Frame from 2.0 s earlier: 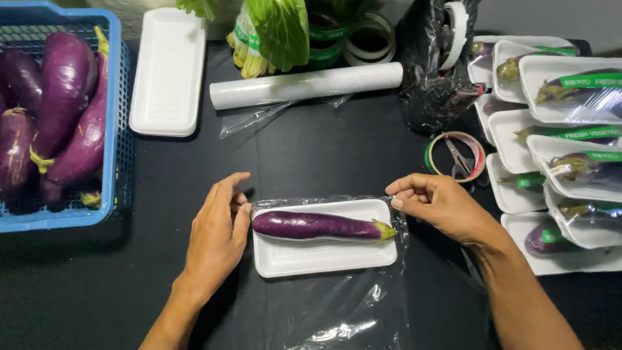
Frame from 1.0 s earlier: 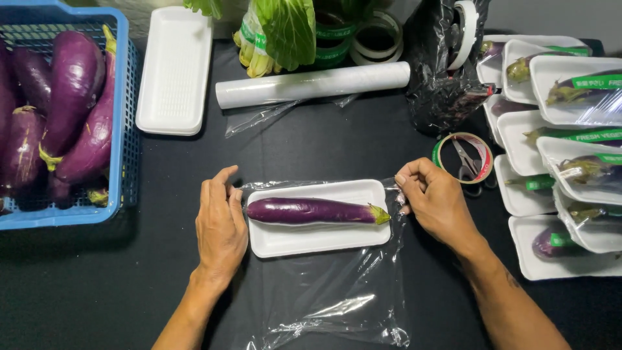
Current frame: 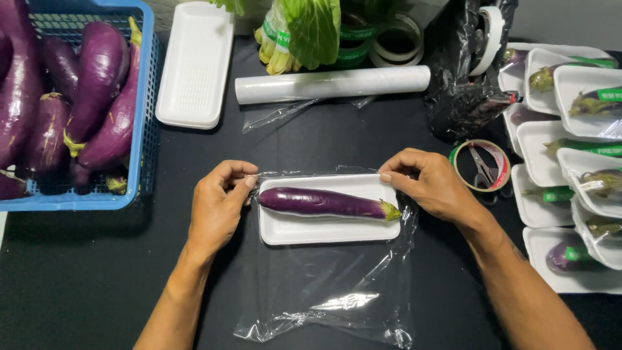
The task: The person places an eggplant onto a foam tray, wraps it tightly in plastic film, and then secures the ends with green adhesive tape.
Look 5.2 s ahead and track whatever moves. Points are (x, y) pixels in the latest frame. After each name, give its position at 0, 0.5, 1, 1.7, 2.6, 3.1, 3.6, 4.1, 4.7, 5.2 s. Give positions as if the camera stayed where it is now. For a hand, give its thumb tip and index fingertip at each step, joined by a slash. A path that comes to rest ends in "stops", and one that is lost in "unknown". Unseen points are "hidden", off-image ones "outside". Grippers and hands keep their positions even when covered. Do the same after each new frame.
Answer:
left hand: (251, 181)/(254, 171) (255, 173)/(260, 172) (252, 172)/(256, 172) (252, 173)/(255, 174) (258, 177)/(257, 152) (253, 173)/(265, 181) (249, 181)/(277, 183) (247, 198)/(247, 171) (247, 346)/(249, 335) (246, 324)/(245, 328)
right hand: (383, 175)/(380, 174) (413, 160)/(410, 158) (350, 237)/(364, 229) (365, 239)/(366, 248) (379, 179)/(382, 175) (399, 182)/(388, 191) (339, 220)/(342, 196) (379, 219)/(376, 199) (410, 335)/(413, 325) (441, 318)/(438, 311)

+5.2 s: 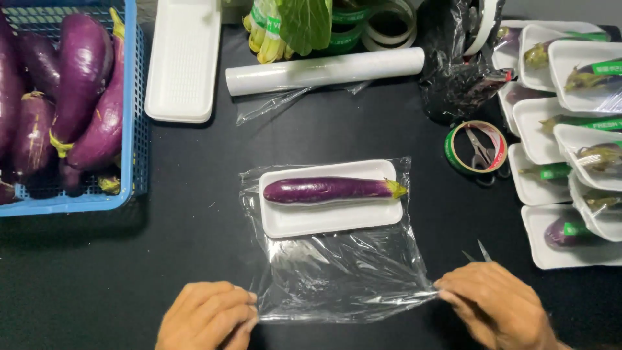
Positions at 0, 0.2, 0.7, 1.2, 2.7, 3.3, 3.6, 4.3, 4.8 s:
clear plastic film sheet: (338, 248) (340, 200) (328, 189) (329, 186) (319, 193) (321, 197) (323, 198) (327, 196) (330, 200)
left hand: (254, 315)/(252, 318) (237, 208)/(239, 212) (249, 166)/(252, 170) (236, 170)/(239, 177) (274, 166)/(284, 154) (263, 188)/(279, 185) (273, 189)/(269, 201) (255, 142)/(263, 194) (312, 173)/(284, 167)
right hand: (447, 297)/(444, 291) (449, 199)/(448, 195) (350, 182)/(342, 154) (381, 171)/(385, 172) (337, 193)/(327, 188) (329, 179)/(340, 191) (329, 176)/(339, 186) (324, 164)/(328, 174) (326, 165)/(329, 174)

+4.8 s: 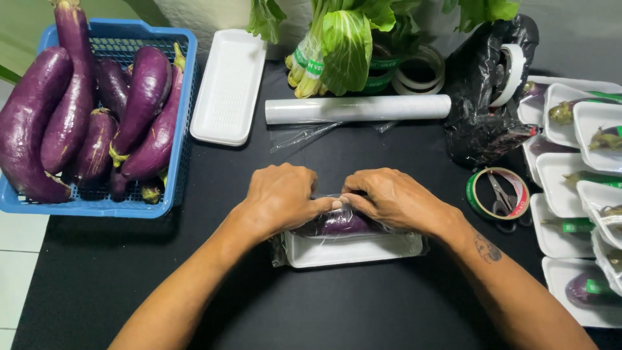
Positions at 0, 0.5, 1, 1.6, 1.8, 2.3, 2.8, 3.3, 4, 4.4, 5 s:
white foam tray: (352, 233) (354, 231) (354, 230) (353, 231) (353, 231) (359, 213) (353, 218) (354, 231) stops
clear plastic film sheet: (350, 229) (354, 227) (354, 225) (356, 223) (355, 223) (360, 216) (354, 219) (355, 234) stops
left hand: (335, 203)/(308, 194) (325, 193)/(313, 198) (320, 190)/(311, 198) (317, 186)/(307, 197) (314, 184)/(305, 197) (324, 219)/(311, 218) (330, 229)/(314, 228) (330, 241)/(304, 240) (333, 241)/(308, 240) stops
right hand: (349, 196)/(351, 205) (353, 197)/(363, 205) (385, 189)/(401, 193) (387, 174)/(399, 185) (389, 176)/(399, 186) (411, 216)/(415, 209) (423, 230)/(428, 221) (417, 244)/(428, 241) (411, 284)/(426, 244) (416, 251)/(427, 244) (407, 228)/(415, 229)

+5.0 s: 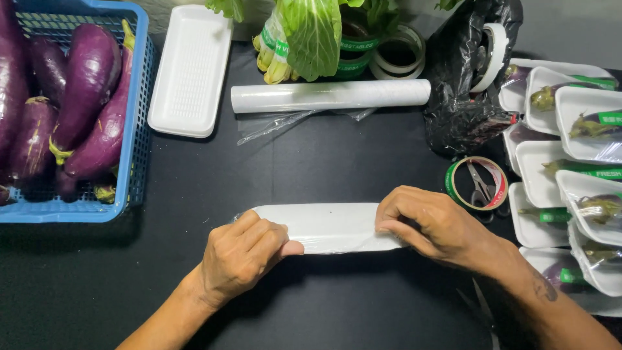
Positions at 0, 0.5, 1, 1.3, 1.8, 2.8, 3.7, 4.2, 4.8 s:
clear plastic film sheet: (324, 230) (322, 229) (316, 231) (314, 231) (310, 229) (312, 228) (315, 225) (316, 227) (324, 229)
left hand: (300, 245)/(277, 243) (300, 239)/(277, 242) (298, 246)/(274, 243) (295, 248)/(273, 246) (298, 243)/(272, 248) (293, 242)/(269, 247) (289, 204)/(277, 195) (327, 287)/(345, 265) (353, 260)/(374, 232)
right hand: (381, 226)/(389, 227) (360, 226)/(372, 219) (335, 275)/(335, 242) (330, 251)/(344, 248) (324, 241)/(333, 236) (291, 239)/(304, 239) (293, 239)/(292, 212) (304, 225)/(296, 212) (389, 267)/(376, 227)

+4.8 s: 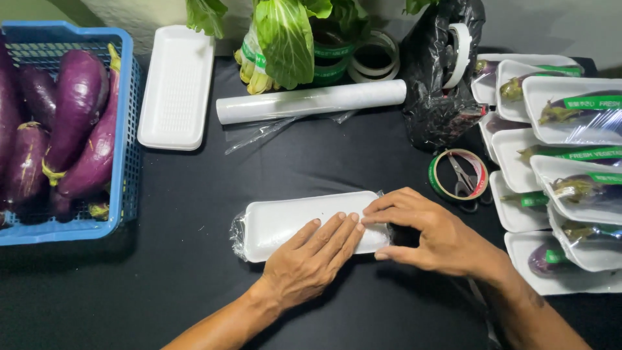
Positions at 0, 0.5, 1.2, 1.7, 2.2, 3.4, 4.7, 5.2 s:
long purple eggplant: hidden hidden (307, 265) (308, 284) (310, 290) (313, 309) (307, 300) (307, 299)
white foam tray: (316, 227) (317, 225) (316, 262) (313, 280) (313, 285) (310, 306) (309, 298) (308, 296)
clear plastic film sheet: (313, 227) (316, 225) (316, 259) (312, 277) (313, 282) (310, 304) (310, 294) (308, 292)
left hand: (343, 254)/(361, 225) (347, 243)/(363, 216) (293, 193)/(346, 209) (284, 221)/(362, 240) (290, 223)/(355, 251) (315, 244)/(364, 281) (292, 245)/(371, 272) (292, 239)/(367, 280)
right hand: (377, 257)/(362, 221) (367, 208)/(372, 207) (338, 208)/(334, 165) (344, 214)/(347, 221) (316, 249)/(326, 241) (362, 278)/(389, 274) (379, 263)/(372, 246) (368, 246)/(373, 257)

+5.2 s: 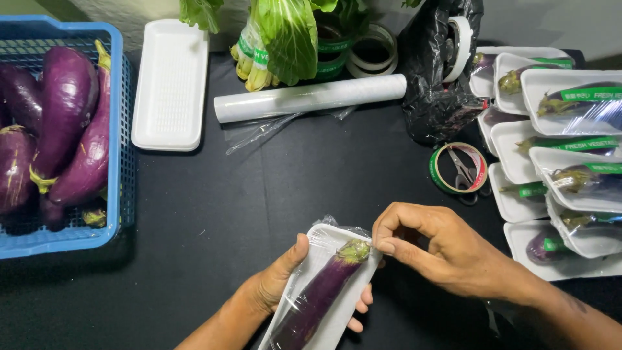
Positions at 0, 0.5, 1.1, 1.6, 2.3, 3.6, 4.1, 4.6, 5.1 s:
long purple eggplant: (319, 297) (316, 295) (320, 294) (321, 296) (318, 291) (319, 299) (332, 309) (345, 311) (337, 311)
white foam tray: (320, 294) (318, 290) (321, 291) (323, 293) (319, 287) (320, 294) (331, 303) (344, 306) (337, 305)
clear plastic film sheet: (321, 290) (318, 287) (321, 288) (324, 288) (320, 284) (321, 289) (332, 299) (345, 300) (337, 304)
left hand: (301, 237)/(375, 274) (303, 235)/(371, 265) (309, 237)/(371, 272) (306, 240)/(374, 280) (304, 227)/(373, 262) (311, 241)/(375, 263) (324, 264)/(382, 294) (343, 290)/(390, 294) (339, 290)/(381, 304)
right hand: (380, 242)/(385, 252) (361, 229)/(361, 242) (365, 235)/(373, 247) (365, 226)/(359, 234) (367, 248)/(375, 255) (350, 242)/(358, 255) (347, 237)/(359, 247) (354, 223)/(371, 241) (344, 241)/(308, 234)

